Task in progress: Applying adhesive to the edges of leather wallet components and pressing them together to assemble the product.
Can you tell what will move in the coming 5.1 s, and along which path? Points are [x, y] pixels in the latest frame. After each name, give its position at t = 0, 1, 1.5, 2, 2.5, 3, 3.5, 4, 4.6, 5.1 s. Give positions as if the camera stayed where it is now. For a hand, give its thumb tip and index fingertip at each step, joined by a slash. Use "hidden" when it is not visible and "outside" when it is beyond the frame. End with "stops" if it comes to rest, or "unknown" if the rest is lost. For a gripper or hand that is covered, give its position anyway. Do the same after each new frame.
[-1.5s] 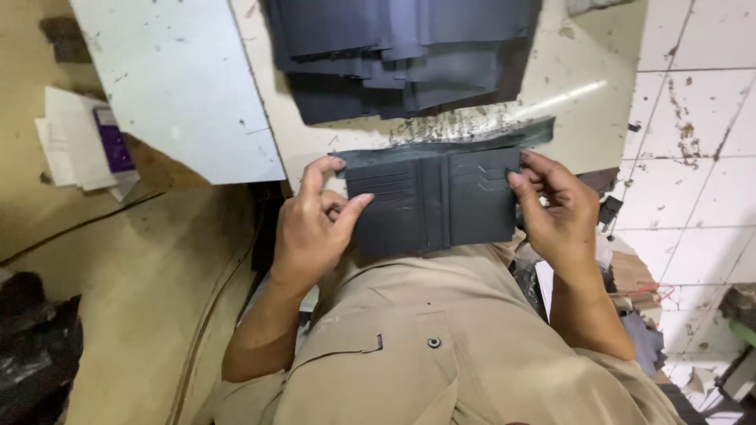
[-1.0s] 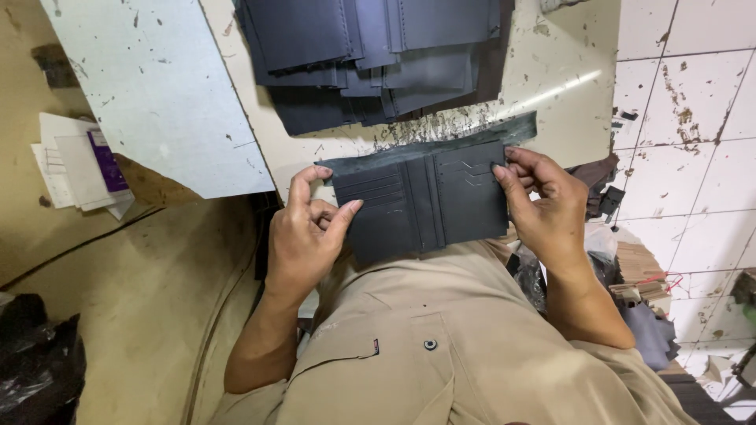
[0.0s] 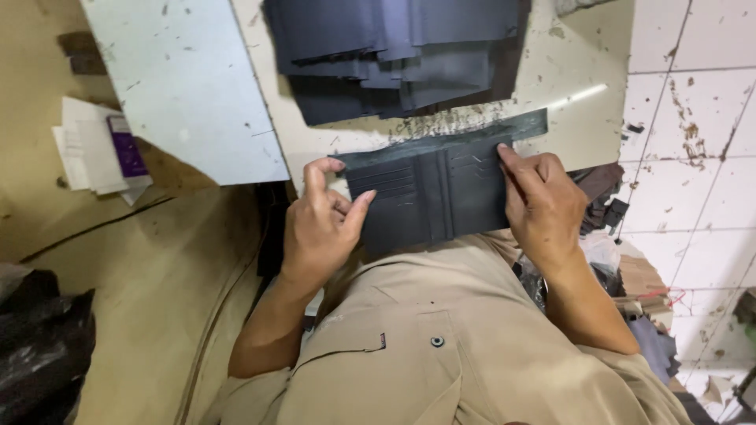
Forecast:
dark leather wallet panel with wide edge strip: [430, 195] [434, 194] [426, 206] [423, 202] [398, 218] [383, 232] [364, 273] [353, 310] [370, 327] [279, 387]
dark leather wallet panel with card slots: [398, 19] [398, 19] [398, 19] [398, 19] [398, 19] [398, 19] [398, 19] [398, 19] outside [309, 2]
small white glue applicator stick: hidden hidden hidden hidden hidden hidden hidden outside [441, 112] [572, 89]
left hand: [368, 196]/[340, 168] [369, 224]/[331, 208] [366, 222]/[328, 200] [351, 186]/[342, 162] [317, 137]/[315, 104] [332, 138]/[293, 113] [346, 146]/[306, 117] [351, 149]/[310, 123] [338, 71]/[316, 29] [301, 102]/[292, 74]
right hand: [509, 164]/[498, 154] [280, 148]/[257, 108] [403, 104]/[450, 38] [637, 43]/outside outside outside outside outside [439, 122]/[442, 104] [565, 96]/[572, 76]

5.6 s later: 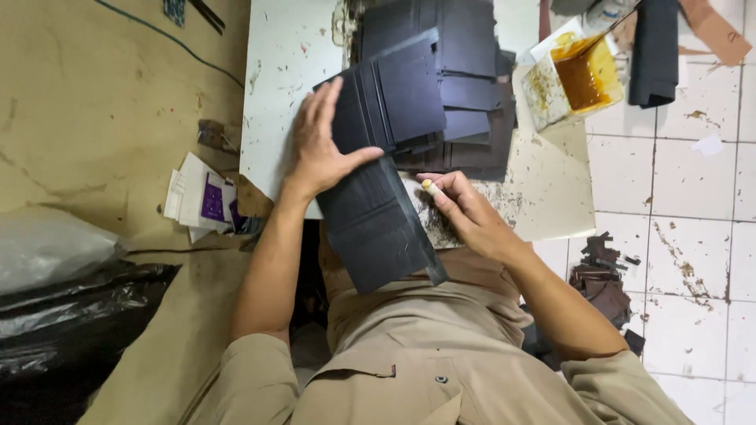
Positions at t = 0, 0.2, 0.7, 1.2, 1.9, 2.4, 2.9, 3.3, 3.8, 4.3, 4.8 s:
dark leather wallet panel with wide edge strip: [376, 224] [376, 224] [376, 224] [417, 178] [439, 182] [426, 172] [377, 178] [363, 172] stops
dark leather wallet panel with card slots: [384, 97] [385, 78] [436, 39] [425, 78] stops
stack of dark leather wallet panels: [443, 89] [439, 73] [450, 59] [405, 93] stops
small white glue applicator stick: [435, 191] [440, 165] [460, 155] [643, 81] [586, 64] [614, 66] [470, 148] [423, 131] [420, 131] [423, 150] [427, 172]
left hand: [382, 155]/[339, 80] [399, 146]/[372, 61] [428, 106]/[437, 6] [377, 160]/[355, 133] [398, 166]/[382, 139] [401, 165]/[386, 140] [402, 172]/[387, 147] stops
right hand: [437, 195]/[433, 193] [441, 168]/[434, 163] [460, 164]/[455, 162] [643, 81]/[654, 75] [590, 61]/[592, 45] [621, 55]/[622, 42] [478, 136]/[475, 124] [426, 120]/[432, 118] [423, 120]/[430, 118] [426, 140]/[427, 131] [429, 163]/[431, 153]

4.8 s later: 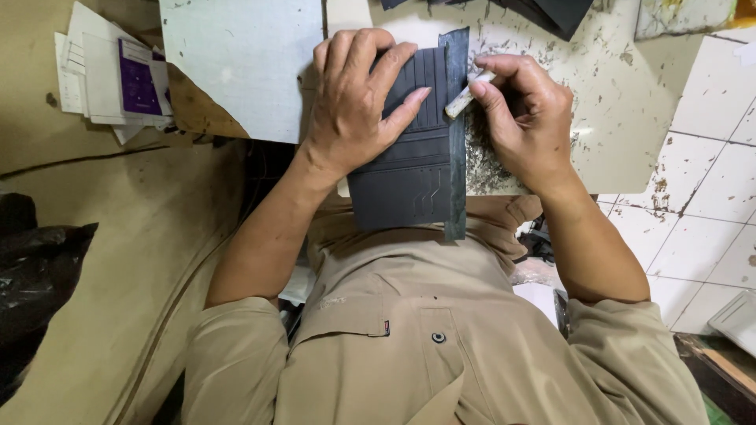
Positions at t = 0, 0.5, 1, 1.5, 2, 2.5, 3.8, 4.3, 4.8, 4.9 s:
dark leather wallet panel with wide edge strip: [409, 139] [408, 142] [410, 143] [405, 117] [405, 118] [405, 118] [425, 115] [419, 109] [408, 107] [407, 107]
small white glue applicator stick: [468, 94] [468, 113] [457, 134] [473, 107] [461, 111] [460, 124] outside [625, 32] [477, 110] [475, 104]
left hand: [426, 87]/[410, 45] [427, 89]/[410, 49] [427, 86]/[408, 46] [418, 56]/[398, 12] [420, 55]/[400, 8] [418, 55]/[399, 10] [420, 40]/outside stops
right hand: [474, 80]/[480, 63] [474, 102]/[480, 84] [457, 127]/[464, 111] [481, 97]/[489, 75] [461, 99]/[470, 81] [457, 114]/[465, 95] outside unknown

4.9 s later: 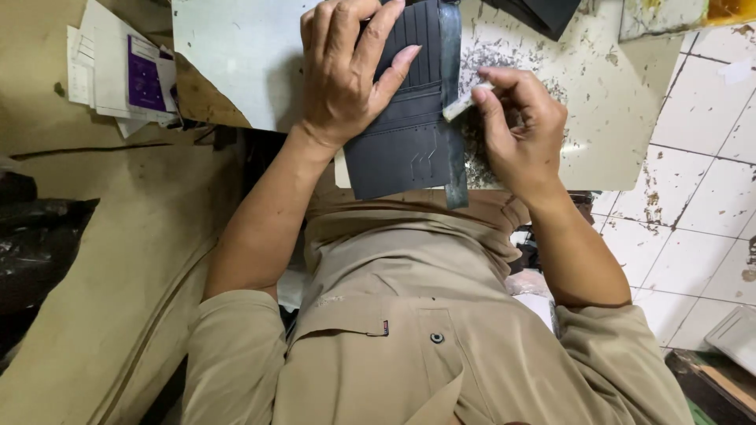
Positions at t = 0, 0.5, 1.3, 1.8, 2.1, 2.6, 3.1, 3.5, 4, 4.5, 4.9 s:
dark leather wallet panel with wide edge strip: [402, 103] [402, 101] [401, 106] [401, 108] [400, 109] [400, 109] [396, 107] [397, 107] [399, 106] [397, 105] [322, 132]
small white glue applicator stick: [465, 102] [461, 118] [460, 163] [457, 187] [509, 174] [472, 129] [451, 147] [505, 139] [452, 135] [540, 113] [542, 97]
left hand: [416, 42]/outside [417, 42]/[395, 6] [419, 44]/[389, 4] [420, 45]/[383, 8] [418, 46]/[382, 4] [413, 44]/[392, 2] [414, 41]/[393, 7] [414, 42]/[392, 5] [415, 41]/[393, 5] [411, 40]/outside [272, 46]/[271, 36]
right hand: [477, 88]/[481, 75] [468, 108]/[474, 94] [467, 157]/[468, 143] [466, 185]/[463, 170] [521, 169]/[524, 158] [482, 130]/[487, 118] [452, 142]/[451, 125] [512, 137]/[517, 124] [454, 131]/[456, 117] [562, 107]/[570, 97] [568, 90]/[571, 76]

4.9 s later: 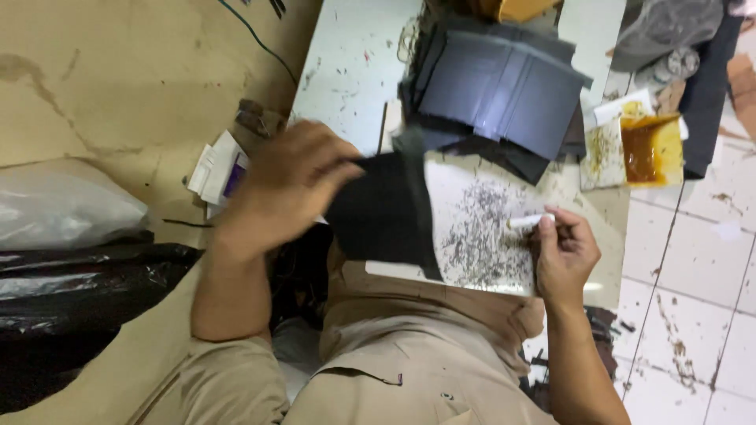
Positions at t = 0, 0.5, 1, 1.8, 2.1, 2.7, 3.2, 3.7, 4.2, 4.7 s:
dark leather wallet panel with wide edge strip: [380, 210] outside outside outside hidden hidden hidden hidden hidden hidden
dark leather wallet panel with card slots: [502, 94] [502, 94] [502, 94] [502, 94] [505, 89] [482, 227] [441, 233] stops
small white glue applicator stick: [530, 221] [528, 217] [534, 227] [526, 216] [542, 218] [679, 155] [651, 146] [639, 214] [505, 171] [497, 167]
left hand: [356, 167]/[354, 162] outside outside outside [483, 94]/[440, 71] [461, 196]/[460, 176] [444, 188]/[441, 156] [458, 199]/[451, 168] stops
right hand: [548, 218]/[550, 209] [544, 216]/[547, 206] [548, 225]/[554, 217] [543, 218]/[546, 209] [556, 220]/[568, 206] [690, 149]/[695, 138] [657, 134]/[651, 124] [658, 196]/[658, 181] [513, 165]/[515, 153] [505, 159]/[508, 152]

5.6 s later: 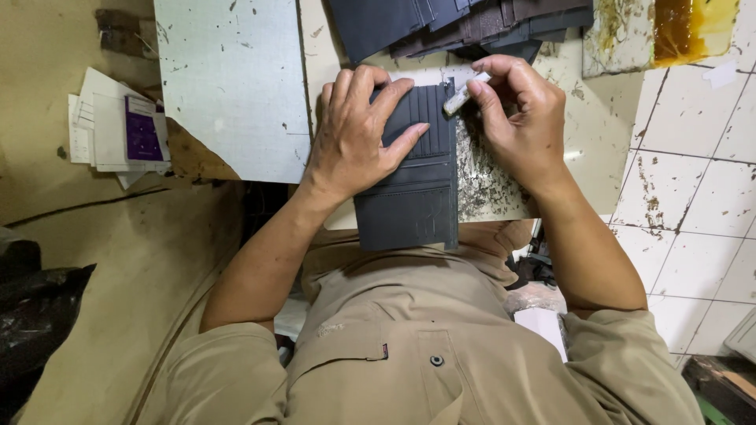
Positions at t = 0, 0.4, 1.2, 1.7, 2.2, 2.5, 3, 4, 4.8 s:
dark leather wallet panel with card slots: [405, 168] [405, 167] [406, 169] [405, 157] [403, 158] [402, 156] [402, 156] [407, 152] [404, 146]
small white glue applicator stick: [465, 94] [463, 125] [459, 155] [476, 144] [454, 151] [461, 160] [447, 152] outside [469, 135]
left hand: [427, 127]/[407, 82] [426, 127]/[405, 82] [425, 127]/[405, 86] [407, 105]/[390, 75] [405, 100]/[388, 76] [400, 96]/[388, 77] [400, 97]/[386, 76] [395, 76]/[389, 50] [408, 83]/[386, 61]
right hand: [472, 81]/[477, 68] [469, 113]/[473, 100] [463, 155]/[464, 137] [477, 144]/[486, 121] [455, 145]/[457, 128] [462, 154]/[459, 137] [447, 144]/[445, 128] outside [480, 124]/[481, 110]

